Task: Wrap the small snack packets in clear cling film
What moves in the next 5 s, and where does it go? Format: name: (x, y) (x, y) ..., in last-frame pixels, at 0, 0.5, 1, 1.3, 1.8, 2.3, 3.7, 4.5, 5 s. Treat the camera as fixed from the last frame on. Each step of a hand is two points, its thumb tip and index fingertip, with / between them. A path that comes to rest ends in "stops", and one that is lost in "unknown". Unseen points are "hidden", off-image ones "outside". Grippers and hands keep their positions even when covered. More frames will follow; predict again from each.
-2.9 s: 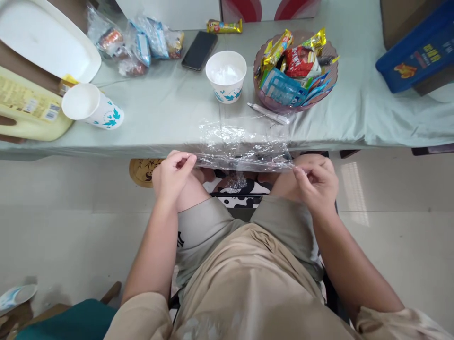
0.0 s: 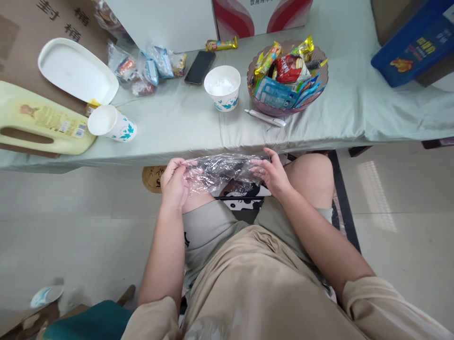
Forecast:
clear cling film sheet: (223, 174) (240, 175) (237, 167) (233, 184) (247, 172) (250, 172) (243, 197) (245, 213) (253, 187)
left hand: (187, 164)/(183, 165) (211, 177)/(200, 157) (230, 179)/(234, 174) (224, 174)/(220, 176) (233, 190)/(223, 171) (236, 197)/(241, 190) (231, 190)/(229, 190) (225, 203)/(227, 206) (224, 192)/(220, 188)
right hand: (258, 160)/(263, 152) (275, 164)/(285, 157) (278, 192)/(288, 188) (275, 198)/(273, 185) (257, 189)/(272, 165) (259, 206)/(252, 190) (254, 202)/(261, 178) (263, 205)/(258, 211) (260, 197)/(262, 196)

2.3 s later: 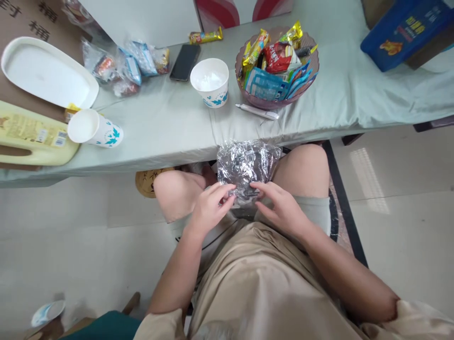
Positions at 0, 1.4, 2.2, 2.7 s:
clear cling film sheet: (246, 170) (241, 196) (245, 213) (250, 185)
left hand: (234, 196)/(238, 189) (228, 190)/(226, 190) (223, 204)/(225, 207) (221, 193)/(217, 188)
right hand: (258, 204)/(250, 188) (253, 201)/(258, 175) (262, 203)/(258, 209) (259, 194)/(260, 194)

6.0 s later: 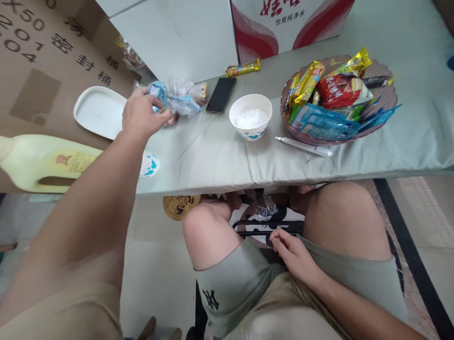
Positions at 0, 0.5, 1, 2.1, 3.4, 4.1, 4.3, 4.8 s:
clear cling film wrapper: (156, 93) (284, 222) (294, 219) (272, 195) (282, 199) (272, 197) (266, 200) (266, 207)
light blue snack packet: (157, 94) (302, 244) (312, 238) (280, 207) (292, 213) (299, 213) (299, 217) (280, 219)
white utility knife: (305, 146) (305, 146) (305, 146) (308, 170) (287, 143) stops
left hand: (172, 112)/(161, 109) (282, 229)/(272, 203) (302, 233)/(293, 210) (282, 210)/(257, 188) (284, 205)/(271, 191) (278, 207)/(269, 191) (279, 204)/(268, 195) (258, 197)/(251, 194)
right hand: (270, 236)/(271, 244) (299, 243)/(293, 219) (294, 237)/(294, 223) (327, 188)/(312, 181) (292, 207)/(289, 182) (300, 198)/(297, 180) (284, 215)/(286, 190) (302, 206)/(299, 192)

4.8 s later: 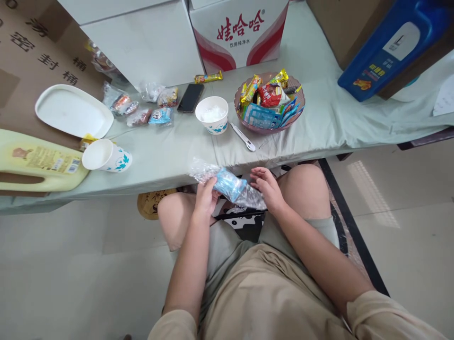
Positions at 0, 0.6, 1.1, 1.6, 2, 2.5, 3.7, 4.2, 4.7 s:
clear cling film wrapper: (227, 186) (235, 175) (234, 181) (245, 177) (242, 177) (224, 200) (207, 141) (205, 148) (207, 147)
light blue snack packet: (229, 185) (237, 183) (233, 183) (245, 181) (243, 182) (251, 187) (269, 143) (305, 61) (298, 76)
left hand: (218, 177)/(215, 178) (235, 181)/(237, 179) (229, 177)/(233, 180) (233, 181)/(235, 177) (235, 182)/(235, 181) (214, 173)/(215, 180) (195, 125)/(195, 128) stops
right hand: (253, 182)/(253, 174) (244, 183)/(243, 175) (243, 189)/(237, 191) (239, 191)/(248, 171) (236, 192)/(245, 174) (253, 185)/(241, 177) (256, 147)/(272, 127) (291, 69)/(319, 23) (302, 79)/(301, 72)

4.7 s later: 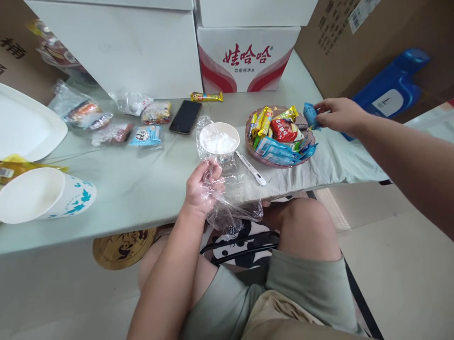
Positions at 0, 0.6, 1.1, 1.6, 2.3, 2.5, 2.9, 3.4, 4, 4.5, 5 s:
clear cling film wrapper: (226, 189) (232, 187) (233, 184) (242, 189) (235, 193) (238, 206) (255, 210) (256, 215) (262, 208) (264, 232) (245, 212)
light blue snack packet: (311, 115) (305, 119) (317, 108) (304, 119) (312, 126) stops
left hand: (211, 160)/(213, 167) (213, 160)/(214, 167) (215, 159)/(216, 168) (218, 159)/(220, 167) (206, 163)/(210, 185) (202, 159)/(215, 180) (227, 184)/(223, 179) (203, 180)/(196, 173) (218, 200)/(218, 191) (212, 190)/(207, 195) (209, 175)/(205, 183)
right hand: (315, 119)/(311, 112) (304, 126)/(309, 121) (325, 105)/(318, 102) (303, 119)/(302, 119) (264, 200)/(262, 182) (272, 197)/(269, 189) (292, 198)/(296, 180) (311, 203)/(317, 181) (303, 213)/(299, 205) (316, 217)/(311, 209) (288, 218)/(294, 193)

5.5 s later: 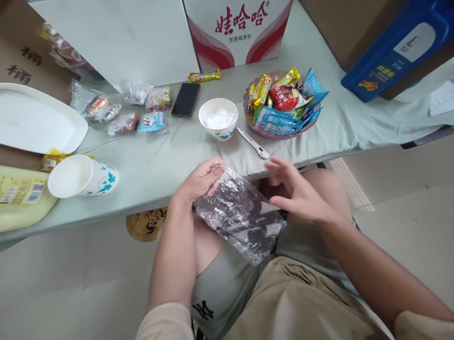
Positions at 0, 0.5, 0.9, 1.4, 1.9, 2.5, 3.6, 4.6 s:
clear cling film wrapper: (238, 214) (243, 178) (264, 176) (271, 180) (265, 173) (268, 173) (260, 175) (277, 172)
left hand: (228, 166)/(221, 175) (211, 141)/(233, 162) (252, 177)/(244, 180) (238, 156)/(237, 167) (256, 177)/(252, 168) (250, 180)/(245, 160) (253, 175)/(250, 174) (248, 176)/(243, 171)
right hand: (265, 200)/(264, 170) (250, 178)/(256, 182) (272, 175)/(279, 180) (279, 175)/(284, 181) (282, 175)/(281, 173) (282, 185)/(292, 162) (270, 180)/(272, 182) (279, 182)/(286, 185)

